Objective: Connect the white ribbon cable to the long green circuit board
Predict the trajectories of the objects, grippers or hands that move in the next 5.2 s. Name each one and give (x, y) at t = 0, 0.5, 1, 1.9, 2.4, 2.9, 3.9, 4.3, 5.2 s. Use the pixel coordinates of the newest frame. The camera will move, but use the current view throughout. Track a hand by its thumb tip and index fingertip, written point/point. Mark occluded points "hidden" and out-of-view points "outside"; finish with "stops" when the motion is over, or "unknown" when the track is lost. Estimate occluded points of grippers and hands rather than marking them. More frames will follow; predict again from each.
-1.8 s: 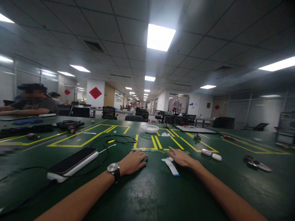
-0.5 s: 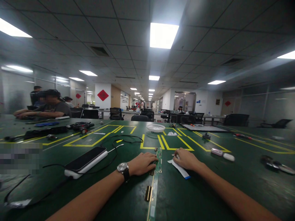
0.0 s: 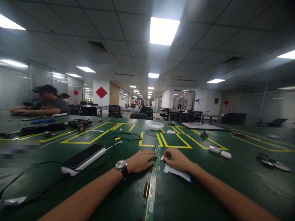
long green circuit board: (153, 182) (153, 181) (152, 182) (152, 178) (151, 177) (153, 155) (165, 147) (165, 147) (144, 166)
left hand: (155, 163)/(158, 159) (155, 163)/(158, 159) (155, 162)/(159, 160) (154, 162)/(160, 156) (155, 161)/(161, 154) (149, 148)/(154, 145) (146, 154)/(152, 149) (150, 153)/(152, 149) (152, 156)/(154, 154)
right hand: (166, 160)/(166, 160) (164, 161)/(164, 160) (163, 161)/(163, 161) (163, 160)/(163, 161) (163, 159)/(162, 159) (169, 151)/(169, 154) (173, 157)/(175, 149) (172, 149)/(172, 150) (162, 162)/(158, 157)

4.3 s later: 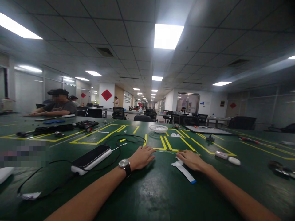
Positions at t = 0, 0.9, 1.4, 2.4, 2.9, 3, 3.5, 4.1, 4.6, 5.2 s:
long green circuit board: (170, 151) (149, 169) (152, 181) (153, 184) (156, 185) (156, 186) (156, 187) (155, 187) (155, 186) (156, 167)
white ribbon cable with blue tip: (185, 172) (185, 172) (185, 173) (190, 175) (187, 179) (187, 179) (184, 178) (183, 175) (183, 174) (189, 172)
left hand: (155, 157)/(157, 152) (157, 160)/(159, 157) (158, 167)/(163, 163) (159, 166)/(163, 161) (161, 168)/(164, 162) (161, 168)/(164, 162) (161, 168)/(164, 162) (160, 168)/(164, 162) (160, 168)/(164, 162) (156, 159)/(158, 156)
right hand: (177, 153)/(177, 154) (167, 166)/(163, 161) (174, 158)/(176, 156) (176, 162)/(174, 162) (171, 166)/(169, 165) (171, 166)/(169, 165) (168, 164)/(168, 163) (168, 164)/(170, 162) (167, 163)/(169, 164) (173, 157)/(168, 157)

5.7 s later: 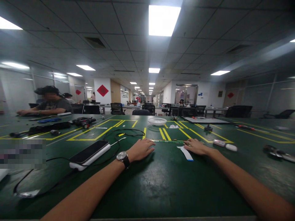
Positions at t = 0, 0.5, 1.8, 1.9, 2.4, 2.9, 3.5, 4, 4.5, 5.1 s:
long green circuit board: (167, 141) (166, 141) (157, 170) (156, 172) (159, 174) (160, 175) (160, 176) (160, 176) (162, 177) (171, 140)
white ribbon cable with blue tip: (186, 153) (191, 159) (191, 159) (191, 159) (192, 163) (190, 166) (188, 166) (187, 164) (188, 163) (185, 153)
left hand: (155, 149)/(156, 146) (154, 152)/(156, 148) (156, 154)/(160, 150) (159, 156)/(163, 152) (161, 163)/(167, 158) (162, 164)/(167, 158) (162, 163)/(168, 158) (161, 163)/(168, 156) (161, 163)/(168, 156) (158, 152)/(161, 142)
right hand: (183, 146)/(182, 142) (183, 150)/(183, 141) (170, 156)/(166, 152) (171, 151)/(168, 148) (179, 151)/(178, 150) (173, 154)/(172, 154) (171, 153)/(170, 152) (171, 153)/(172, 152) (173, 150)/(168, 150) (187, 142)/(189, 146)

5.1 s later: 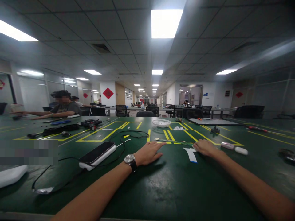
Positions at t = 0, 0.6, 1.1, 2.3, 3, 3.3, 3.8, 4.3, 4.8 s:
long green circuit board: (176, 142) (178, 143) (178, 142) (159, 168) (159, 169) (159, 169) (159, 170) (159, 169) (170, 149)
white ribbon cable with blue tip: (191, 155) (190, 155) (196, 160) (200, 166) (196, 169) (192, 171) (193, 168) (192, 167) (193, 163)
left hand: (163, 155)/(166, 144) (163, 158)/(167, 147) (165, 156)/(166, 148) (165, 160)/(172, 158) (165, 160)/(172, 158) (165, 160)/(173, 158) (168, 163)/(172, 157) (168, 163)/(172, 158) (165, 151)/(167, 148)
right hand: (193, 145)/(194, 148) (189, 148)/(194, 145) (190, 142)/(190, 142) (184, 153)/(182, 153) (180, 155)/(178, 152) (178, 155)/(178, 152) (177, 155)/(176, 153) (176, 154)/(177, 155) (181, 147)/(180, 150)

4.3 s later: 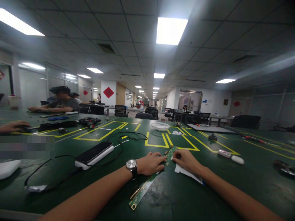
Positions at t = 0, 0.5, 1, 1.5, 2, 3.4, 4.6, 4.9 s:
long green circuit board: (156, 173) (168, 154) (172, 147) (172, 147) (172, 147) (172, 147) (160, 181) (161, 182)
white ribbon cable with blue tip: (189, 174) (190, 169) (189, 161) (189, 161) (189, 161) (189, 161) (190, 168) (190, 168)
left hand: (165, 168)/(169, 162) (163, 155)/(165, 152) (162, 161)/(163, 157) (164, 166)/(164, 159) (164, 166)/(165, 159) (165, 162)/(165, 154) (164, 167)/(167, 161) (164, 167)/(167, 161)
right hand: (173, 159)/(175, 160) (179, 152)/(178, 155) (187, 152)/(190, 149) (187, 154)/(189, 149) (187, 154)/(190, 149) (181, 150)/(180, 151) (181, 156)/(182, 151) (177, 155)/(179, 155)

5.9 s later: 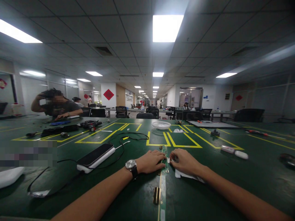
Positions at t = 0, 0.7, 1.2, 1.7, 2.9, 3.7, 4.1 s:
long green circuit board: (163, 181) (162, 180) (161, 179) (171, 145) stops
white ribbon cable with blue tip: (188, 176) (186, 174) (188, 174) (178, 156) stops
left hand: (166, 166)/(168, 160) (165, 166)/(169, 161) (161, 150)/(161, 152) (160, 151)/(160, 151) (161, 159)/(161, 155) stops
right hand: (172, 162)/(171, 161) (172, 162)/(170, 162) (171, 159)/(163, 160) (186, 148)/(187, 150) (182, 151)/(186, 147) (185, 147)/(187, 147) (184, 149)/(187, 147)

